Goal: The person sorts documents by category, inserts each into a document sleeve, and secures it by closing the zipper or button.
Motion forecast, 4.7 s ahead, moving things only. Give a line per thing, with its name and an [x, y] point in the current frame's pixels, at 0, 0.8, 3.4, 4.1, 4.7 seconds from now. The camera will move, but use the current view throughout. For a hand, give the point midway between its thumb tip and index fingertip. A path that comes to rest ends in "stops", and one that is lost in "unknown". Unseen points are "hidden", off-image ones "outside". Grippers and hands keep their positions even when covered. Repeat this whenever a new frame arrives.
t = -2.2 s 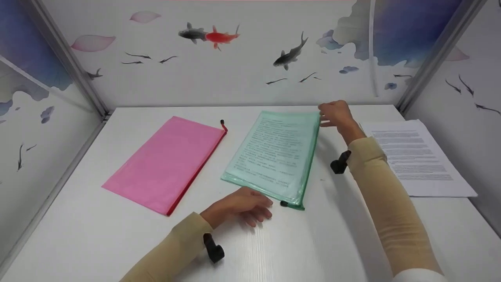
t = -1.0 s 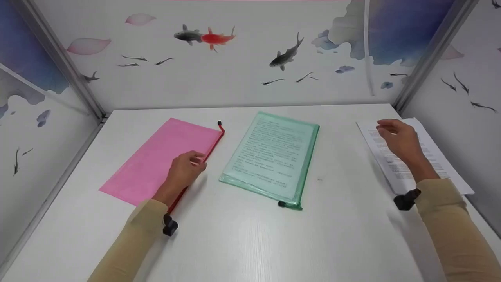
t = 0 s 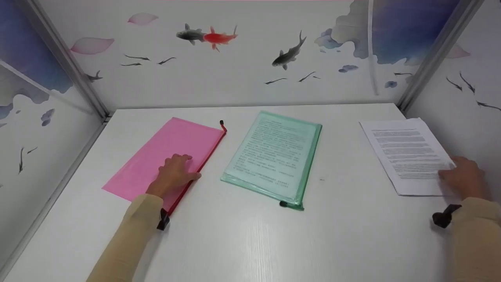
pink zippered document sleeve: [166, 161] [165, 162] [175, 152] stops
white printed paper document: [410, 156] [410, 158] hidden [347, 118] [315, 122]
left hand: [200, 167] [202, 171] [187, 140] [186, 137] [186, 136]
right hand: [449, 166] [458, 172] unknown

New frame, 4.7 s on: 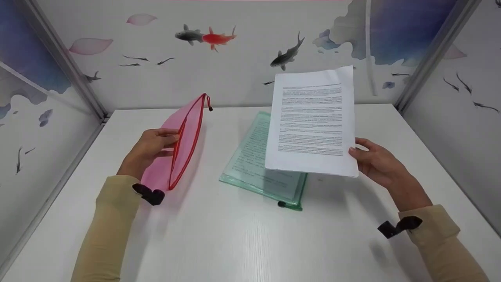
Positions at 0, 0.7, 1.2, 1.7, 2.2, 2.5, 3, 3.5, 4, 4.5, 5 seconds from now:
white printed paper document: [312, 122] [276, 133] [257, 135] [245, 136] [238, 143] [235, 144] [230, 139] [227, 135] [224, 133] [223, 134] [216, 137]
right hand: [350, 145] [314, 153] [297, 154] [286, 154] [278, 156] [276, 155] [271, 149] [268, 147] [267, 147] [264, 150] [254, 153]

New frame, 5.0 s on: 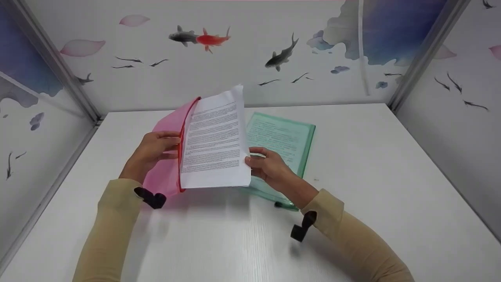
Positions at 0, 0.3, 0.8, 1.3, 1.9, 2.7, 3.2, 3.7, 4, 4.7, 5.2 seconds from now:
pink zippered document sleeve: [168, 152] [168, 153] [169, 153] [170, 152] [171, 152] [173, 153] stops
white printed paper document: [211, 139] [208, 142] [204, 143] [199, 144] [196, 146] [192, 149] [190, 151] [190, 151] [189, 151] stops
right hand: [250, 154] [246, 155] [238, 155] [230, 155] [219, 155] [207, 156] [201, 156] [198, 157] [195, 158] [199, 154] [210, 126]

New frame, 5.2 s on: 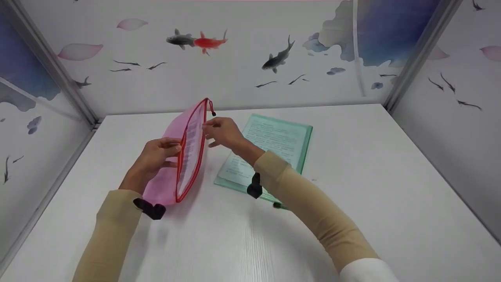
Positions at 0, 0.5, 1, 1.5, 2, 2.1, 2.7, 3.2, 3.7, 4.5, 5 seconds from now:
white printed paper document: [184, 154] [184, 156] [182, 157] [183, 160] [181, 161] [181, 161] [173, 158] stops
left hand: [188, 144] [188, 146] [187, 149] [190, 154] [196, 159] [198, 159] [217, 138] [223, 127] [226, 123] [225, 124] [222, 128]
right hand: [208, 128] [212, 101] [215, 98] [215, 102] [217, 104] stops

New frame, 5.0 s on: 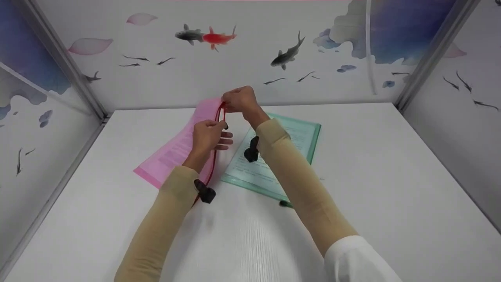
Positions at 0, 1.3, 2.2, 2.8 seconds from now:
pink zippered document sleeve: [182, 153] [193, 149] [197, 146] [197, 145]
white printed paper document: [182, 153] [194, 149] [197, 146] [197, 145]
left hand: [229, 125] [213, 170] [197, 210] [189, 226]
right hand: [228, 98] [237, 91] [244, 85] [245, 84]

